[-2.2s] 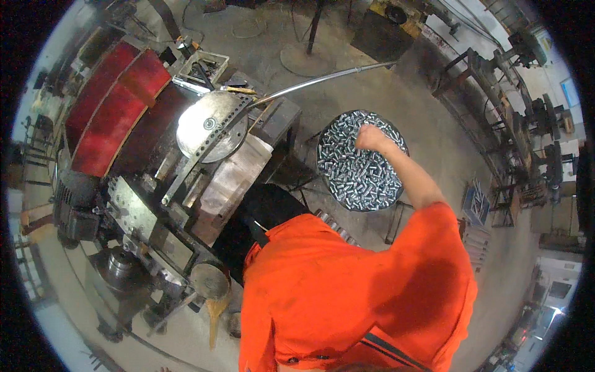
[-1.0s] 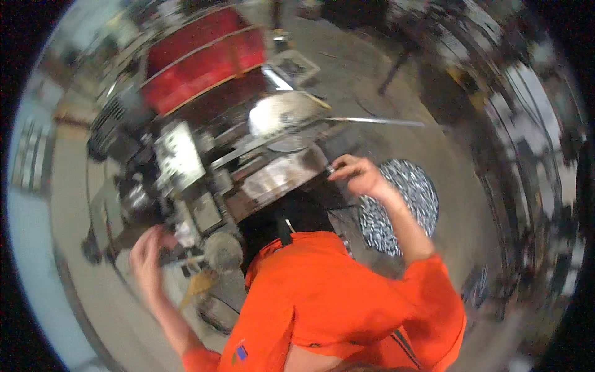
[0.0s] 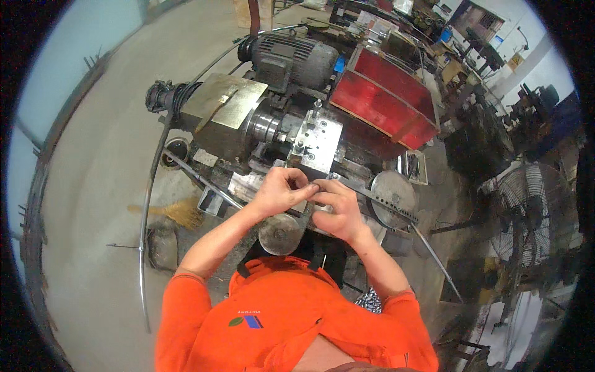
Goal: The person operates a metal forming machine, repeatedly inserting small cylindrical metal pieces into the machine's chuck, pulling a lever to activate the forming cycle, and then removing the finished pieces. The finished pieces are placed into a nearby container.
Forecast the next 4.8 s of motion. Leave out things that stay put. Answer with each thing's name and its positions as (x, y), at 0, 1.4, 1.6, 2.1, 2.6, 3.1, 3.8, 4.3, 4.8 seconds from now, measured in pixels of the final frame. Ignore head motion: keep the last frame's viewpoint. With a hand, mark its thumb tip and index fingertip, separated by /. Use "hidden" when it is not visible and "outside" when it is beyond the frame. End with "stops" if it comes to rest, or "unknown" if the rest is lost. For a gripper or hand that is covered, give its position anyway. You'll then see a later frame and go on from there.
small cylindrical metal piece: (311, 185) (287, 136) stops
long steel chuck clamping lever: (146, 209) (114, 183) (117, 176) (135, 172) stops
carriage feed lever with large disc: (438, 261) (438, 261) (438, 261) (438, 261) (426, 265) (385, 270) (405, 261) (440, 253) (440, 253)
left hand: (314, 188)/(305, 189) (104, 206)/(104, 207) (106, 203)/(105, 199) (197, 206)/(197, 202) (176, 169)/(177, 172) (181, 164)/(180, 167) (180, 165)/(179, 173) (185, 181)/(185, 185) (209, 209)/(201, 206)
right hand: (317, 213)/(311, 197) (286, 141)/(289, 142) (288, 145)/(289, 143) (385, 205)/(385, 192) (424, 278)/(430, 276) (369, 300)/(369, 293) (396, 293)/(407, 283) (404, 260)/(425, 249) (382, 259)/(386, 249)

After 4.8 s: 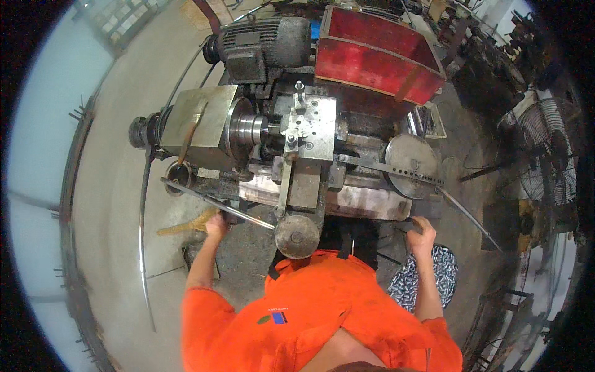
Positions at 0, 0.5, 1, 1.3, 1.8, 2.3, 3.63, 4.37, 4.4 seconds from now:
small cylindrical metal piece: (274, 130) (274, 130) (264, 128) (260, 127) (316, 78) hidden hidden hidden hidden
small cylindrical metal piece: hidden hidden hidden hidden hidden hidden (437, 265) (347, 210) (344, 207)
long steel chuck clamping lever: (142, 214) (142, 214) (134, 225) (144, 227) (157, 213) (154, 198) (148, 189) (165, 260) (165, 260)
left hand: (228, 218)/(220, 217) (182, 209)/(175, 205) (141, 239)/(138, 250) (152, 242)/(149, 255) (173, 250)/(167, 253) (156, 226)/(157, 228) (154, 217)/(154, 217) (354, 208)/(350, 219) (351, 208)/(347, 217)
right hand: (412, 230)/(414, 218) (310, 151)/(299, 134) (269, 144)/(274, 136) (266, 143)/(269, 135) (317, 90)/(323, 85) (432, 127)/(429, 108) (432, 270)/(437, 268) (362, 235)/(353, 219) (358, 233)/(349, 218)

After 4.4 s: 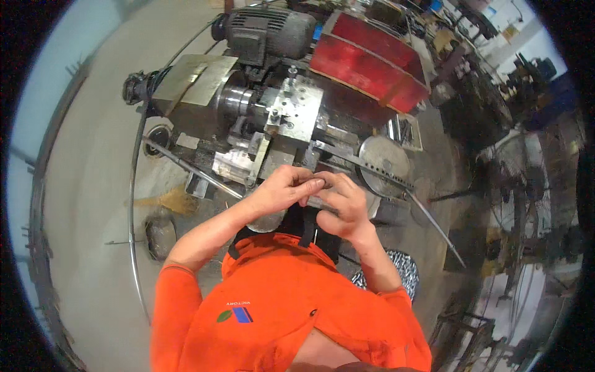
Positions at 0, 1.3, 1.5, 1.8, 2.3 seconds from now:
small cylindrical metal piece: (314, 181) (259, 103) (263, 105) (269, 104) (259, 106)
long steel chuck clamping lever: (132, 200) (137, 181) (136, 179) (113, 175) (112, 166)
left hand: (321, 183)/(315, 194) (140, 224)/(133, 226) (126, 225)/(124, 223) (98, 205)/(97, 203) (192, 194)/(187, 188)
right hand: (325, 210)/(318, 193) (261, 116)/(263, 111) (265, 119)/(267, 115) (267, 116)/(267, 114) (348, 162)/(343, 144)

